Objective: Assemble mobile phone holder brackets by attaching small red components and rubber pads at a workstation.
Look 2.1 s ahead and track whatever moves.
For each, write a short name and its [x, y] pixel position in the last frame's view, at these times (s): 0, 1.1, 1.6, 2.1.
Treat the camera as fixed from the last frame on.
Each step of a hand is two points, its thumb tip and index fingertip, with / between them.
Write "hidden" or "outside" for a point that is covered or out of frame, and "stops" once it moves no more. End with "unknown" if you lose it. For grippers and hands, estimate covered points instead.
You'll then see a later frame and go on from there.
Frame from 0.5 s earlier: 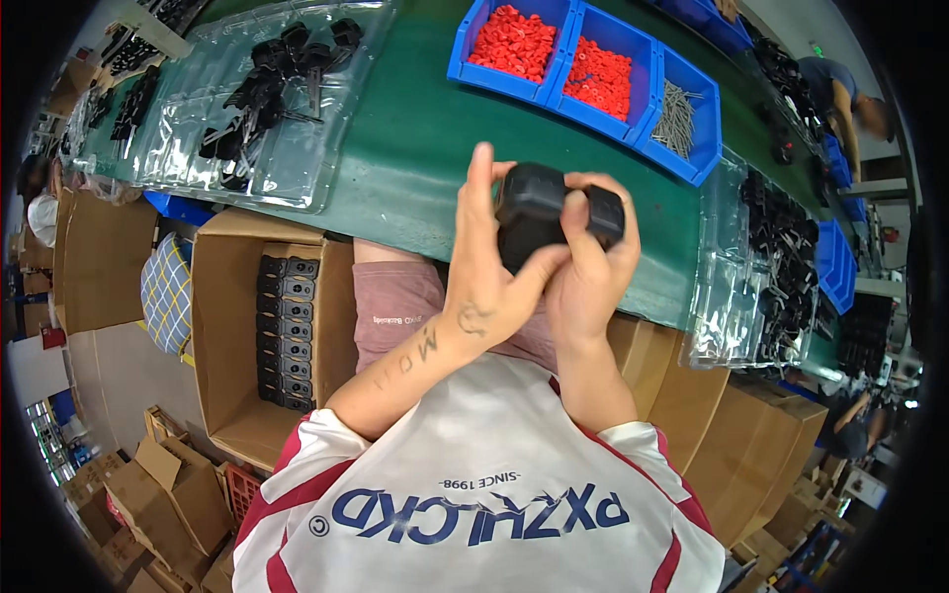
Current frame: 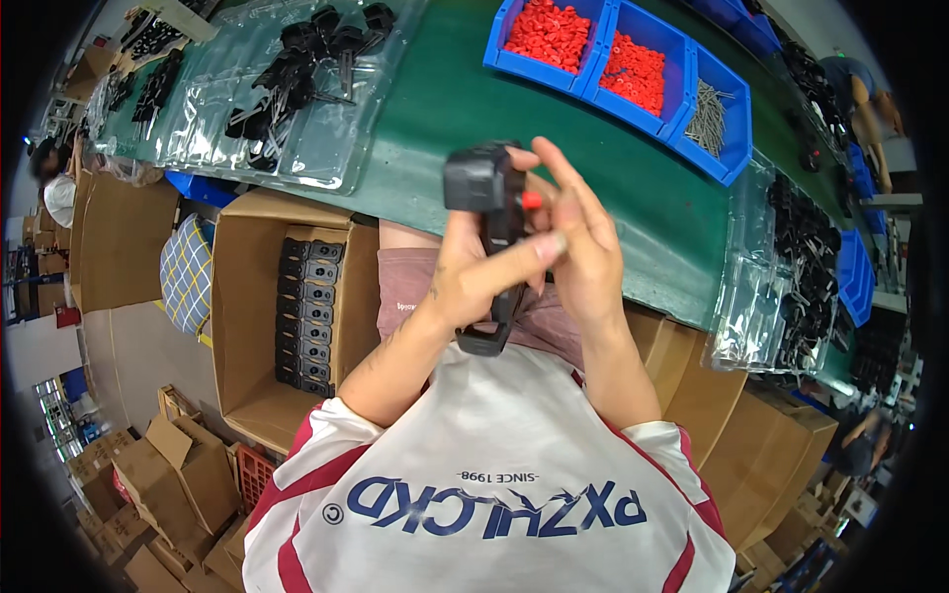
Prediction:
black phone holder bracket: [489, 237] [833, 126] hidden hidden
left hand: [543, 248]/[518, 147] [475, 288]/[484, 234] [357, 330]/[346, 325] [359, 337]/[353, 331]
right hand: [544, 220]/[542, 153] [862, 138]/[856, 125] [413, 129]/[449, 114] [613, 178]/[668, 148]

